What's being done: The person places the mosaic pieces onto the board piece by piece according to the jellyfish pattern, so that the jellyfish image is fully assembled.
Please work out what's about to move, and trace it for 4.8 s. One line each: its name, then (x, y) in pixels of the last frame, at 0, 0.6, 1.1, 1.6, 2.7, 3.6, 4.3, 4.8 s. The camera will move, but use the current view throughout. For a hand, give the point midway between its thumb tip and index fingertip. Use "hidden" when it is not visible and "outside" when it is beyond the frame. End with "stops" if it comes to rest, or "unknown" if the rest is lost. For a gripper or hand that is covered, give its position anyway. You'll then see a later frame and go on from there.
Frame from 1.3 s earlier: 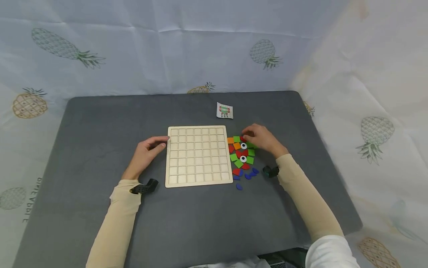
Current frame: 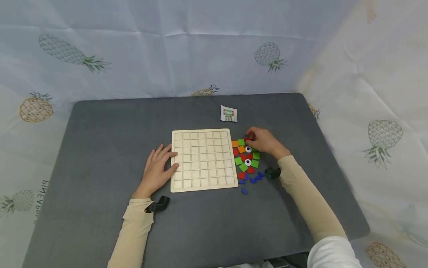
red quarter-circle tile: (248, 139) (247, 132) (229, 129) (219, 136) (217, 141) stops
right hand: (247, 139) (247, 132) (231, 128) (220, 134) (217, 139) (242, 129) (236, 140) (240, 143)

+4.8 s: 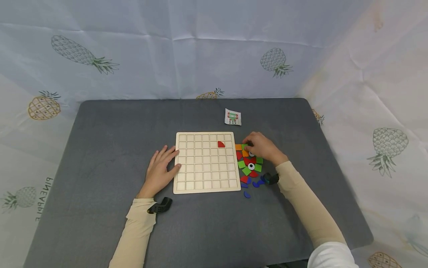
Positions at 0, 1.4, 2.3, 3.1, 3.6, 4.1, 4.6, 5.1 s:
green square tile: (245, 147) (241, 136) (222, 125) (214, 137) (214, 144) stops
right hand: (244, 147) (243, 135) (223, 122) (215, 134) (214, 141) (213, 142) (219, 131) (245, 134)

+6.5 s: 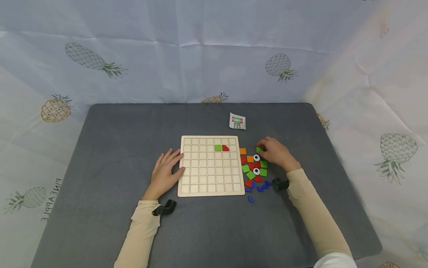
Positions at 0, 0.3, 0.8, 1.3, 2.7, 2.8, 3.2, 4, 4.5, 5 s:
green square tile: (259, 149) (259, 149) (243, 139) (225, 139) (211, 147) stops
right hand: (259, 151) (258, 150) (242, 141) (224, 140) (208, 149) (208, 149) (213, 146) (256, 138) (270, 144) (274, 151)

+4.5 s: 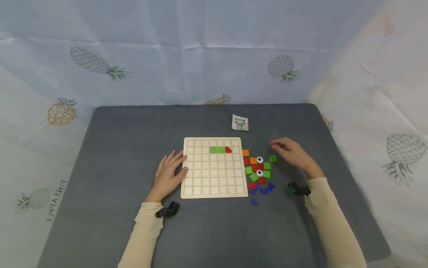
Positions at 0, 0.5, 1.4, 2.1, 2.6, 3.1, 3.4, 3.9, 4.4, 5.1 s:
green square tile: (273, 159) (273, 159) (273, 158) (263, 149) (245, 139) (232, 133) (224, 131) (211, 133) (206, 143) (204, 150)
right hand: (273, 145) (277, 152) (274, 160) (266, 150) (247, 139) (235, 132) (226, 130) (212, 132) (206, 140) (203, 147)

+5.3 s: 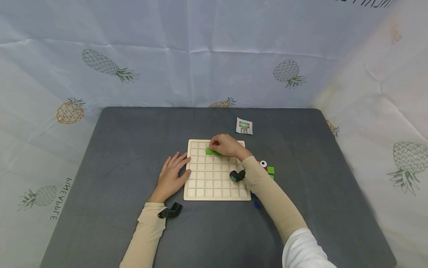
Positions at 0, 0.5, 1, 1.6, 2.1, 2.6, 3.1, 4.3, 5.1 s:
red quarter-circle tile: (250, 164) (250, 164) (250, 164) (250, 164) (250, 164) (250, 164) (250, 163) (221, 144) (202, 149)
right hand: (209, 149) (209, 148) (221, 135) (246, 146) (249, 161) (250, 166) (252, 165) (224, 144) (203, 147)

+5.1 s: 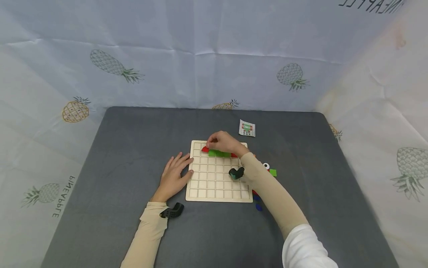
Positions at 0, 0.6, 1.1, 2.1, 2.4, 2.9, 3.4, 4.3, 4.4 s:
right hand: (206, 148) (205, 152) (206, 148) (230, 139) (241, 141) (252, 146) (252, 156) stops

